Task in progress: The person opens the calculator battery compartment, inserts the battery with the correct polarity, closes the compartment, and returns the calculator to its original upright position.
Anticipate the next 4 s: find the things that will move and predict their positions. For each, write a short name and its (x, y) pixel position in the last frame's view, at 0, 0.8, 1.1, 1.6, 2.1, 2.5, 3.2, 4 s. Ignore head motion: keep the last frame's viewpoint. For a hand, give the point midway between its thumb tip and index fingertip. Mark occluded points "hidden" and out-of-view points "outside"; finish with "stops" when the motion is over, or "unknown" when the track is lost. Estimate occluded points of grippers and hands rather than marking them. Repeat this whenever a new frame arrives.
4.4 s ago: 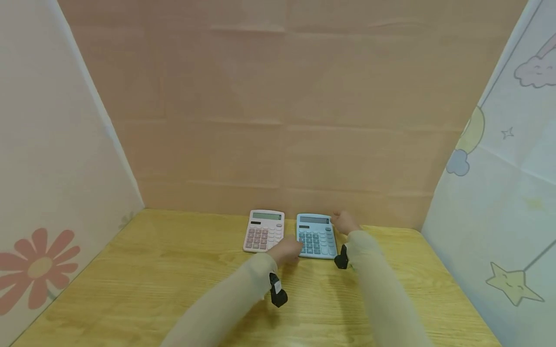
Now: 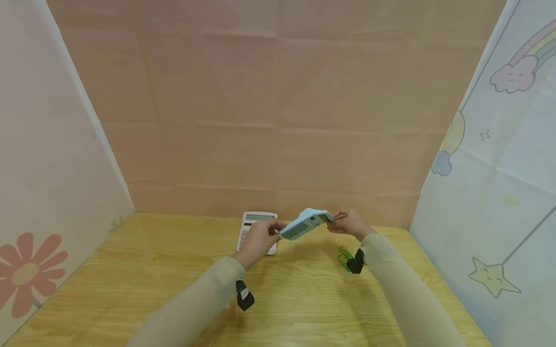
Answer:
light blue calculator: hidden (307, 226) (306, 226) (308, 226) (307, 227) (304, 229) (302, 236) (304, 252)
light blue battery cover: hidden hidden hidden (315, 220) (315, 220) (312, 224) (310, 231) (313, 248)

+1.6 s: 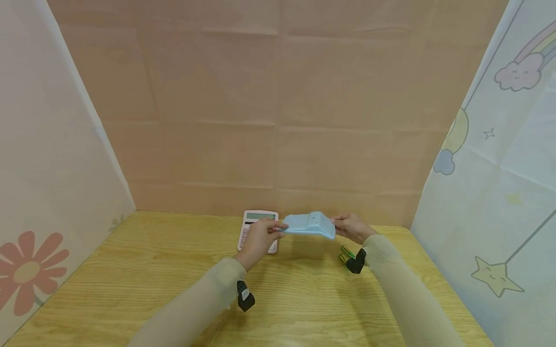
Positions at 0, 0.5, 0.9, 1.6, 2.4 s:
light blue calculator: (309, 225) (308, 226) (306, 228) (303, 235) (306, 251)
light blue battery cover: (316, 219) (316, 219) (313, 223) (311, 230) (315, 247)
left hand: (290, 233) (286, 227) (285, 229) (284, 237) (285, 251)
right hand: (336, 223) (336, 223) (333, 223) (330, 225) (334, 241)

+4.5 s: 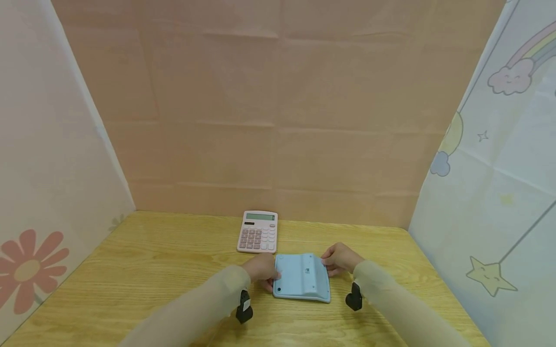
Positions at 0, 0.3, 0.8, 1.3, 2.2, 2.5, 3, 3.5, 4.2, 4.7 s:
right hand: (327, 266) (328, 267) (327, 266) (315, 267) (314, 266) (312, 266) (311, 271) (311, 265) (312, 274) (314, 276)

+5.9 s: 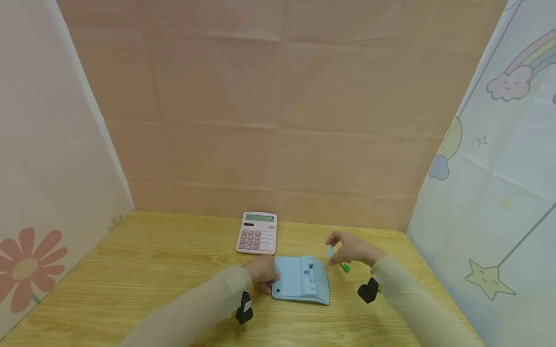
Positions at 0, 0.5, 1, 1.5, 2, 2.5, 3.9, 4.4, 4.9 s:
light blue battery cover: (330, 252) (361, 253) (361, 263) stops
green and gold battery: (345, 267) (345, 267) (345, 267) (345, 267) (345, 267) (345, 267) (343, 265) (341, 265) (328, 262)
right hand: (332, 258) (366, 258) (366, 270) (365, 272) (364, 272) (363, 254) (346, 264) (343, 266) (329, 263)

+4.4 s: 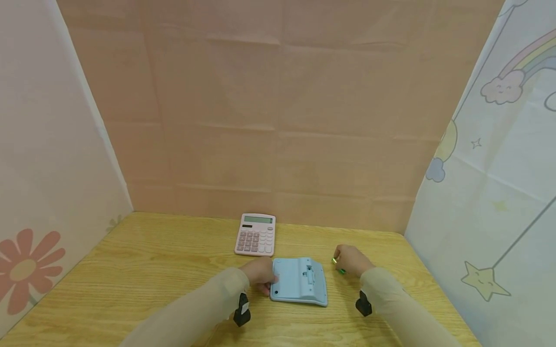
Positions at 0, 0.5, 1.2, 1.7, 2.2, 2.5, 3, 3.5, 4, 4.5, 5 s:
green and gold battery: (339, 266) (326, 263) (312, 271) (310, 272) stops
right hand: (341, 267) (327, 264) (313, 271) (313, 269) (313, 270) (313, 271) (314, 274) (314, 276) stops

